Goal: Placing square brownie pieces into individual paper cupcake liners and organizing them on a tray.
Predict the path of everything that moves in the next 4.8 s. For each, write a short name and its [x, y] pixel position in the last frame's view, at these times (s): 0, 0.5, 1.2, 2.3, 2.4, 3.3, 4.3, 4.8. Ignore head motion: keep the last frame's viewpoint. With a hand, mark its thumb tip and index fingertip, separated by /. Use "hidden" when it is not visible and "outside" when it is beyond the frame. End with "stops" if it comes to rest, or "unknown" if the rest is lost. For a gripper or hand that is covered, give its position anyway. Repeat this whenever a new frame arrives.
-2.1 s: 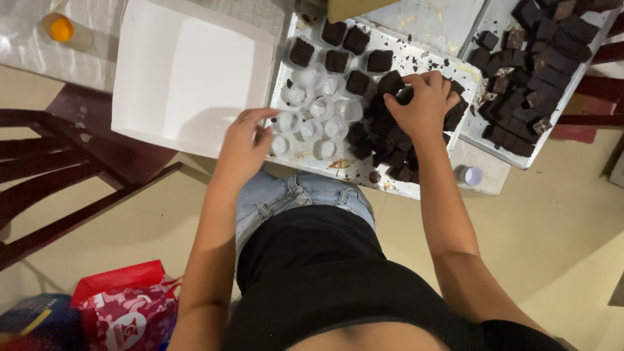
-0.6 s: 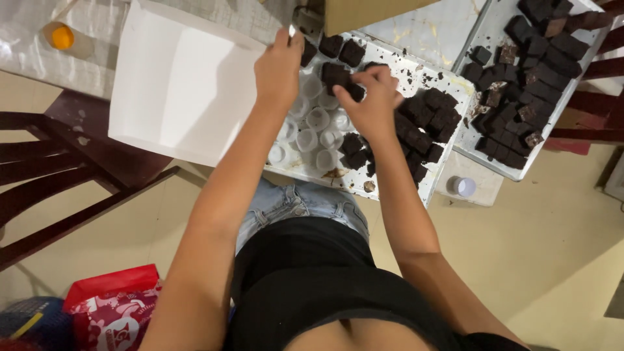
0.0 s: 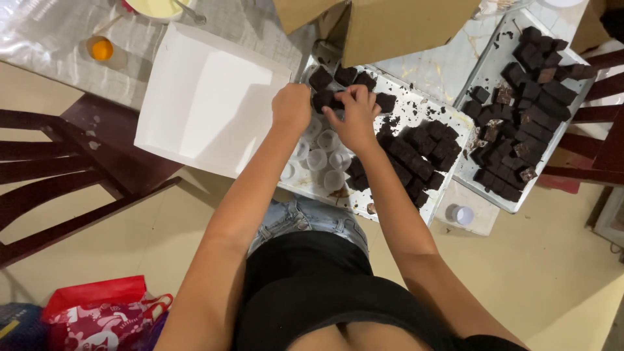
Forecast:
square brownie piece: [333, 101] [319, 109] stops
square brownie piece: hidden hidden hidden [402, 148] [397, 147] [344, 122] [338, 119] [338, 119]
left hand: [300, 101]/[303, 100] [300, 98]/[301, 100] [301, 101]/[303, 103] [273, 141]/[278, 128] [278, 140]/[282, 128] [278, 146]/[280, 137] [285, 152]/[290, 139] [286, 153]/[289, 141]
right hand: [324, 112]/[337, 99] [326, 124]/[325, 105] [329, 109]/[332, 101] [389, 155]/[404, 136] [384, 153]/[398, 134] [342, 135]/[349, 117] [406, 147]/[409, 132] [402, 134]/[415, 119]

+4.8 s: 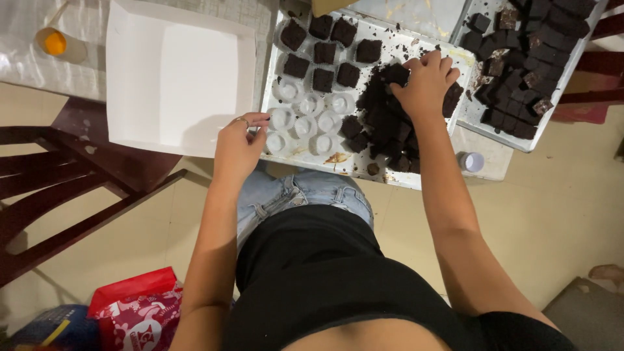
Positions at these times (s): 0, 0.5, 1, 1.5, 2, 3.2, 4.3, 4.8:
square brownie piece: [397, 75] [351, 103] [352, 100] [342, 110] [337, 113] [339, 105] stops
left hand: [264, 130]/[266, 117] [278, 129]/[282, 119] [272, 131]/[275, 119] [272, 133]/[274, 122] [321, 115]/[320, 110] [293, 148]/[295, 147] [279, 139]/[282, 129] [288, 142]/[293, 133]
right hand: [394, 88]/[406, 68] [345, 116]/[356, 98] [347, 113]/[359, 93] [347, 122]/[344, 103] [347, 126]/[340, 109] [401, 110]/[406, 103] [371, 117]/[382, 99] [369, 107]/[387, 92]

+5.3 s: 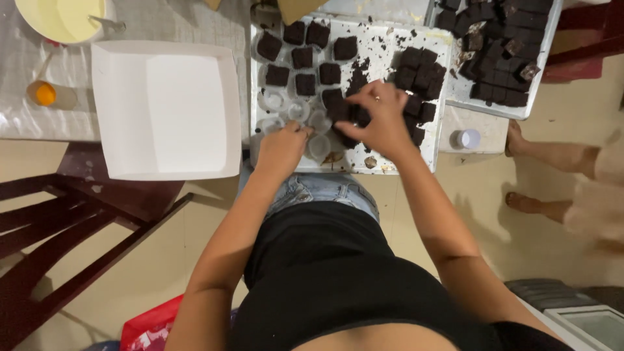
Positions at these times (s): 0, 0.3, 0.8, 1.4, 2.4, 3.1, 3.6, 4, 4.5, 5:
square brownie piece: [353, 113] [327, 118] [322, 123] [320, 124] [312, 123] stops
square brownie piece: hidden hidden hidden hidden hidden hidden [367, 116] [359, 110] [353, 104] [365, 100]
left hand: [304, 141]/[310, 133] [299, 140]/[310, 131] [302, 137]/[306, 129] [302, 134]/[302, 129] [298, 135]/[299, 134] [352, 104]/[346, 100] [290, 111]/[290, 96] [255, 139]/[252, 130] [255, 140]/[254, 130] [256, 141]/[258, 132]
right hand: [341, 128]/[351, 103] [334, 131]/[330, 109] [332, 134]/[322, 115] [335, 133]/[323, 114] [321, 131]/[313, 110] [372, 140]/[391, 115] [361, 128]/[371, 105] [357, 124]/[369, 103] [350, 121]/[358, 94] [359, 110]/[371, 91]

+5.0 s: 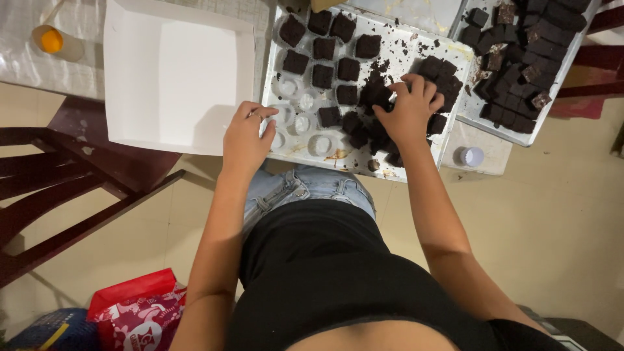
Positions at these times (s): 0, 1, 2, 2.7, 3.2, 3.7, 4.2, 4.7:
square brownie piece: [383, 99] [301, 103] stops
left hand: [273, 122]/[276, 114] [285, 100]/[285, 93] [277, 96]/[276, 94] [268, 102]/[269, 100] [296, 110]/[291, 103] [290, 102]/[290, 100] stops
right hand: [376, 109]/[391, 91] [318, 116]/[311, 92] [323, 116]/[313, 95] [324, 116]/[315, 95] [323, 116]/[315, 92] [327, 115]/[308, 95] [323, 110]/[310, 93] [324, 110]/[310, 91]

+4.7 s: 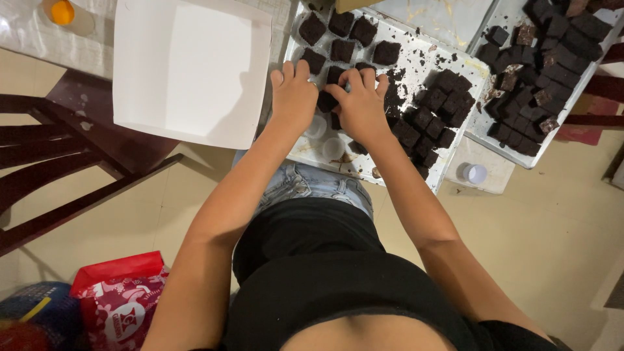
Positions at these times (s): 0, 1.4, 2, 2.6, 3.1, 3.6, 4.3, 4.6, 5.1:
square brownie piece: [327, 101] [327, 100] [326, 99] [353, 106] stops
square brownie piece: hidden hidden hidden [423, 141] [408, 123] [403, 116] [307, 98] [300, 95] [320, 93]
left hand: [307, 97]/[306, 95] [303, 97]/[303, 94] [303, 94]/[302, 91] [276, 109]/[269, 100] [276, 111]/[275, 103] [274, 109]/[275, 99] [286, 99]/[283, 89] [281, 95]/[281, 93] [286, 96]/[282, 95]
right hand: [339, 111]/[328, 90] [338, 109]/[328, 91] [319, 110]/[322, 93] [413, 138]/[421, 132] [394, 128]/[411, 114] [389, 126]/[409, 109] [320, 113]/[308, 87] [318, 105]/[301, 82] [330, 106]/[319, 79]

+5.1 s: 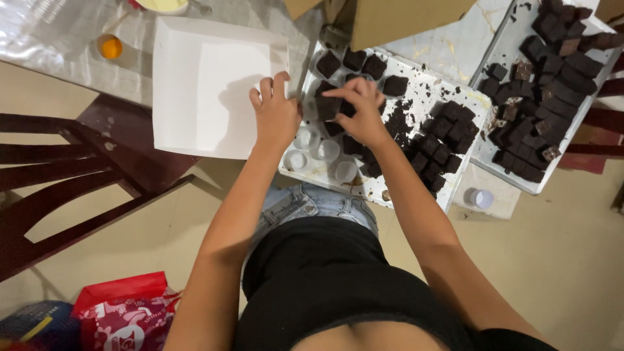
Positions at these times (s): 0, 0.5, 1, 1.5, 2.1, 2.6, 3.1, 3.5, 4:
square brownie piece: [329, 107] [316, 111] [315, 116] [305, 110] [312, 106] stops
square brownie piece: hidden hidden hidden hidden [439, 122] [439, 122] [427, 114] [421, 118] [355, 134]
left hand: [296, 111]/[293, 110] [296, 111]/[292, 108] [297, 109]/[292, 106] [295, 110]/[292, 108] [279, 113]/[279, 100] [276, 124]/[275, 110] [276, 127]/[277, 115] [291, 147]/[294, 135] [303, 146]/[294, 146]
right hand: [337, 121]/[327, 96] [327, 124]/[318, 101] [327, 129]/[318, 112] [316, 115]/[314, 105] [441, 147]/[445, 139] [425, 123]/[439, 127] [411, 114]/[435, 126] [407, 122]/[426, 120] [339, 145]/[352, 121]

